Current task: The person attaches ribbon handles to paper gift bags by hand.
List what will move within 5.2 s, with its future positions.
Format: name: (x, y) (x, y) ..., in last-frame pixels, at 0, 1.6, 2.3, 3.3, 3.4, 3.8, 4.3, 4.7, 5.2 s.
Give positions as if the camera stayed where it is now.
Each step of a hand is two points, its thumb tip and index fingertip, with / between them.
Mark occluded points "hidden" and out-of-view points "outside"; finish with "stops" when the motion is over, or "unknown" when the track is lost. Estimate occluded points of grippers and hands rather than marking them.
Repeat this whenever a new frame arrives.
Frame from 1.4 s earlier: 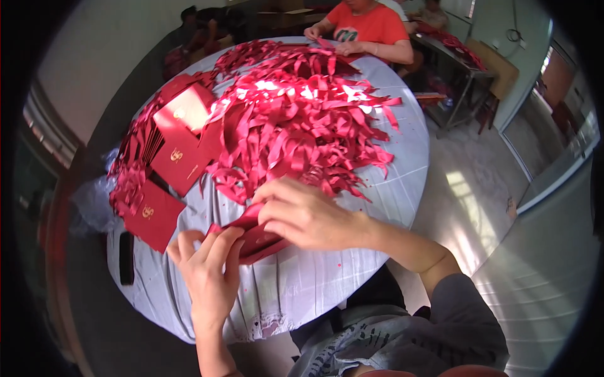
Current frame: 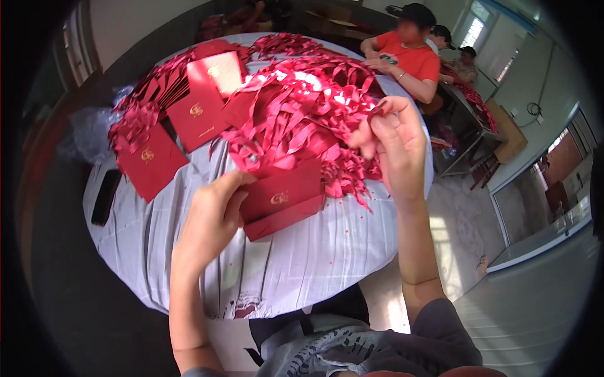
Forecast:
red paper gift bag with gold logo: (281, 199) (278, 184) (269, 185) (268, 208) (271, 208) (271, 210) (287, 198) (296, 199) (281, 191)
red satin ribbon handle: (368, 127) (282, 194) (291, 199) (302, 228) (302, 226) (301, 220) (299, 221) (295, 217) (285, 201)
left hand: (241, 196)/(247, 185) (251, 195)/(256, 179) (256, 197)/(262, 181) (262, 199)/(265, 183) (261, 199)/(259, 183) (261, 202)/(254, 188) (254, 203)/(252, 192) (259, 210)/(264, 198) (253, 197)/(265, 176)
right hand: (379, 119)/(375, 112) (264, 193)/(274, 198) (274, 193)/(284, 196) (275, 194)/(280, 175) (273, 194)/(275, 183) (265, 188)/(271, 187) (260, 188)/(265, 184) (227, 133)/(235, 137) (275, 143)/(284, 138)

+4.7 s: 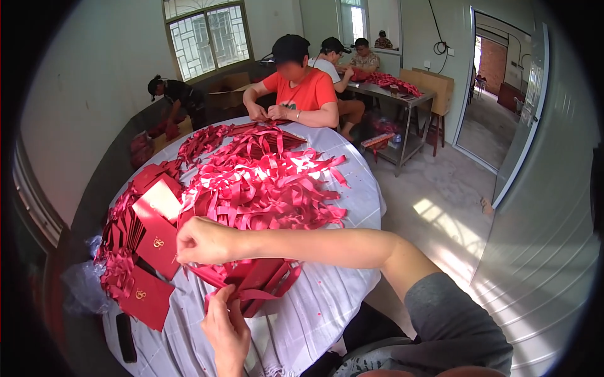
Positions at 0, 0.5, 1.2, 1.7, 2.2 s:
red paper gift bag with gold logo: (257, 281) (241, 281) (244, 274) (246, 271) (250, 268)
red satin ribbon handle: (264, 294) (247, 287) (261, 284) (274, 267) (280, 267)
left hand: (235, 302)/(232, 292) (225, 295)/(223, 277) (228, 289)/(224, 279) (228, 290)/(219, 274) (240, 263)/(228, 263)
right hand: (181, 259)/(189, 258) (212, 253)/(217, 245) (280, 289)/(278, 280) (315, 246)/(315, 239) (318, 253)/(314, 241)

